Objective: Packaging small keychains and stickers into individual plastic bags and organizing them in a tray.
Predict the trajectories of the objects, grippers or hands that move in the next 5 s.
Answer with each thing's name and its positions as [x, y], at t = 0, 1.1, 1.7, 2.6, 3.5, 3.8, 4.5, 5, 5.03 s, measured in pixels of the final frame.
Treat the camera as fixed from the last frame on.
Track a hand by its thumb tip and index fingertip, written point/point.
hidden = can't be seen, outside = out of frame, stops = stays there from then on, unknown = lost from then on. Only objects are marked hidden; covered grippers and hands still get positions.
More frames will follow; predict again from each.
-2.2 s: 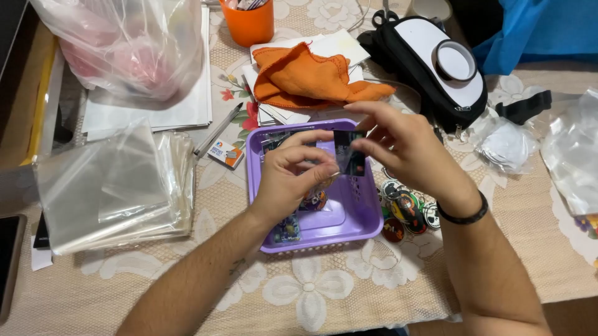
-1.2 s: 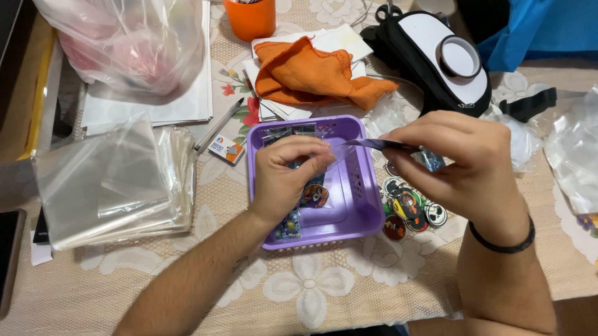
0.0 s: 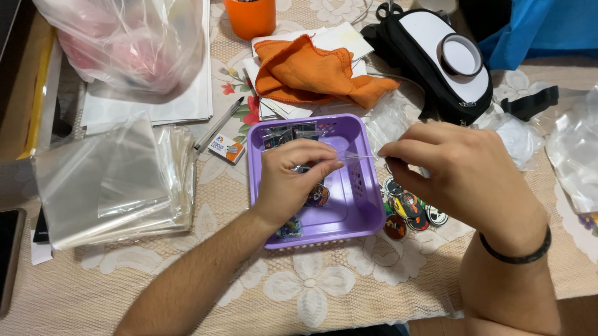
clear bag with yellow keychain: [344, 159] [345, 156] [348, 159] [339, 157] [338, 159] [342, 158] [330, 157] [323, 194] [323, 196]
dark printed backing card: [378, 156] [358, 140] [354, 149] [348, 150] [340, 152] [342, 155] [330, 155] [324, 190] [324, 193]
left hand: [341, 164]/[338, 159] [347, 174]/[350, 154] [347, 180]/[346, 143] [326, 174]/[332, 135] [342, 178]/[339, 136] [346, 177]/[346, 135] [322, 144]/[307, 108] [320, 176]/[316, 176] [320, 178]/[315, 179]
right hand: [393, 162]/[389, 160] [363, 137]/[374, 127] [365, 137]/[375, 137] [385, 149]/[392, 148] [359, 150]/[375, 103] [364, 144]/[399, 144] [346, 153]/[347, 139] [345, 178]/[341, 175] [345, 180]/[341, 178]

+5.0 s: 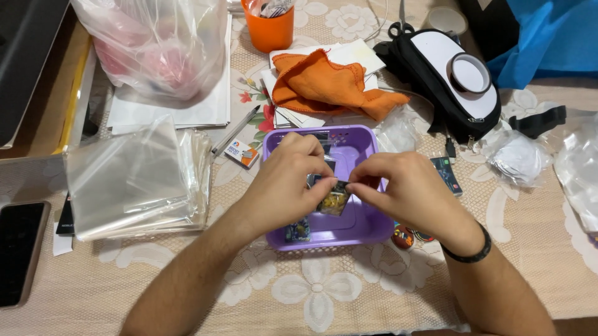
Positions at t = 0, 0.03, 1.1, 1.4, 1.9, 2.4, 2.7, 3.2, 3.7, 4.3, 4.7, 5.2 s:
clear bag with yellow keychain: [334, 199] [333, 202] [326, 216] stops
dark printed backing card: [335, 196] [334, 199] [327, 212] stops
small clear plastic bag: hidden hidden hidden hidden hidden hidden hidden [399, 139] [402, 145] [364, 205] [331, 146] [326, 157]
left hand: [331, 182]/[328, 182] [331, 184]/[327, 185] [318, 196]/[309, 187] [325, 178]/[315, 167] [330, 187]/[327, 172] [333, 195]/[331, 178] [330, 196]/[333, 178] [332, 202]/[333, 181] [337, 198]/[338, 177] [364, 207]/[362, 156] [321, 151]/[318, 148] [313, 146]/[325, 136]
right hand: [355, 184]/[351, 182] [355, 187]/[352, 185] [343, 189]/[343, 179] [443, 137]/[449, 133] [451, 156]/[453, 150] [421, 176]/[437, 142] [423, 170]/[436, 143] [393, 161]/[394, 143] [413, 141]/[408, 136] [364, 185]/[347, 212] [388, 157]/[363, 141] [405, 188]/[407, 165]

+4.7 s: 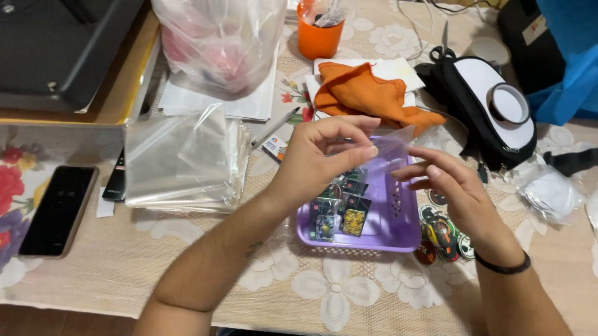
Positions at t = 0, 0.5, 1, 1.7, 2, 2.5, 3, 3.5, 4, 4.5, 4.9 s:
small clear plastic bag: [381, 149] [375, 158] [390, 162] [383, 98] [423, 132] [395, 156] [404, 142] [405, 129] [404, 130] [405, 133] [413, 148]
round dark red keychain: [438, 196] [438, 195] [473, 165] [438, 145] [503, 139] [476, 137] [489, 141] [469, 172] [460, 184] [458, 185] [456, 173]
left hand: [373, 151]/[370, 149] [368, 146]/[379, 139] [385, 168]/[382, 163] [361, 93]/[351, 90] [400, 149]/[405, 109] [404, 145]/[409, 142] [415, 151]/[417, 143] [432, 170]/[429, 158] [426, 170]/[432, 159] [425, 172]/[430, 159] [426, 177]/[438, 164]
right hand: [429, 169]/[404, 152] [433, 204]/[437, 183] [462, 168]/[461, 142] [399, 152]/[396, 138] [451, 129]/[461, 135] [458, 134]/[444, 106] [466, 149]/[513, 124] [465, 182]/[485, 179] [463, 192]/[484, 189] [459, 195]/[482, 192] [456, 181]/[467, 174]

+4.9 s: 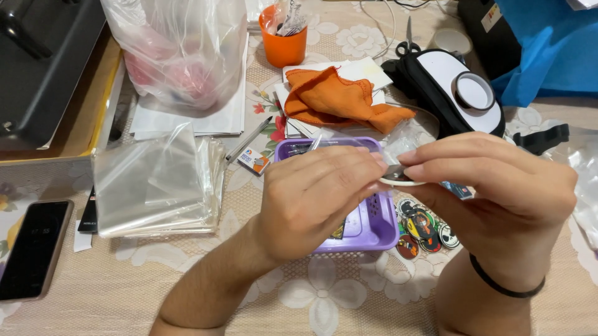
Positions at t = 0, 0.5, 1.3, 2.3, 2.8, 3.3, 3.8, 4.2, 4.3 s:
small clear plastic bag: [360, 154] [380, 170] [383, 164] [403, 159] [384, 159] [395, 161] [371, 193] [354, 195] [352, 201]
round dark red keychain: [400, 175] [387, 153] [378, 173] [389, 188] [360, 172] [369, 181] [363, 206] [350, 208] [350, 212]
left hand: [372, 183]/[383, 168] [378, 160]/[380, 155] [377, 165]/[378, 153] [387, 172]/[393, 155] [363, 150]/[366, 154] [370, 160]/[374, 158] [370, 177]/[374, 177] [345, 182]/[351, 181] [346, 190]/[362, 201]
right hand: [404, 183]/[414, 174] [413, 158]/[417, 138] [400, 170]/[413, 160] [449, 136]/[465, 147] [400, 176]/[410, 135] [434, 150]/[442, 145] [436, 169]/[437, 155] [427, 165]/[441, 156] [435, 165]/[444, 163]

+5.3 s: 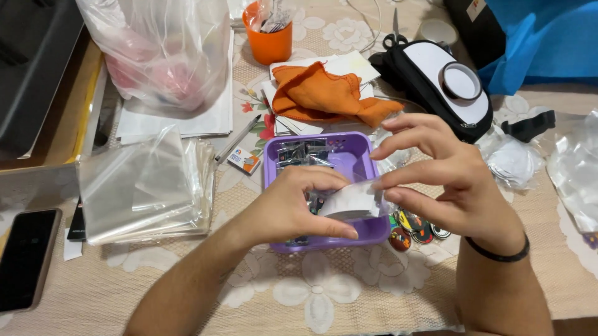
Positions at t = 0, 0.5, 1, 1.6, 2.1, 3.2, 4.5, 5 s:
small clear plastic bag: hidden hidden hidden [342, 197] [341, 189] [352, 229] [369, 214] [372, 216]
stack of dark printed cards: [351, 202] [352, 216] [350, 207] [442, 179] [437, 175] stops
dark printed card with white back: hidden [351, 212] [445, 247] [435, 177] [429, 138] [418, 221] [414, 219] [385, 214]
left hand: [355, 238]/[356, 202] [354, 253]/[354, 216] [350, 247]/[355, 215] [334, 183]/[353, 181] [339, 194]/[332, 145] [353, 234]/[345, 193] [351, 225]/[350, 196] [353, 231]/[360, 204]
right hand: [389, 191]/[378, 190] [390, 217]/[362, 206] [474, 229]/[443, 230] [444, 176]/[440, 170] [423, 140]/[430, 134] [440, 228]/[432, 206] [438, 228]/[486, 183] outside/[405, 200]

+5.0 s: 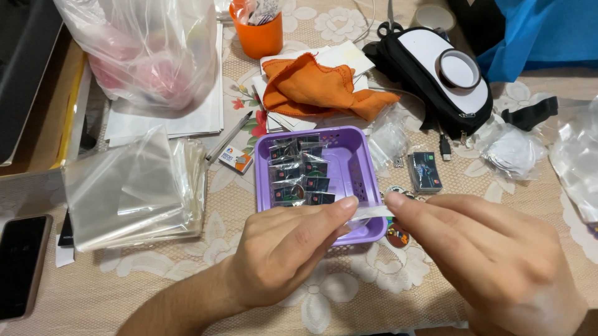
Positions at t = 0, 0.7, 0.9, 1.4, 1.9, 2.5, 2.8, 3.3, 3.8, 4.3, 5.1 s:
small clear plastic bag: [360, 215] [343, 216] [342, 209] [344, 210] [343, 211] [344, 209] [343, 210] [343, 191] [346, 195] [332, 188] [332, 221]
round dark red keychain: hidden [342, 222] [344, 215] [348, 216] [346, 214] [348, 215] [347, 216] [347, 206] [347, 206] [333, 198] [334, 225]
dark printed card with white back: [372, 213] [356, 210] [363, 209] [366, 212] [355, 207] [350, 206] [344, 208] [343, 196] [346, 200] [333, 194] [332, 219]
left hand: [340, 230]/[346, 203] [363, 243]/[355, 167] [349, 229]/[365, 183] [342, 222]/[367, 198] [342, 222]/[367, 193] [343, 223]/[366, 200] [343, 221]/[364, 195] [344, 210]/[350, 191] [326, 188]/[334, 181] [317, 182]/[302, 162] [325, 209]/[313, 215]
right hand: outside/[393, 197] [381, 216]/[377, 208] [386, 215]/[385, 209] [385, 210]/[371, 204] [395, 210]/[375, 196] [385, 204]/[376, 197] [378, 206]/[357, 199] [359, 185]/[378, 142] [371, 180]/[387, 182] [345, 192]/[345, 176] [346, 209]/[344, 204]

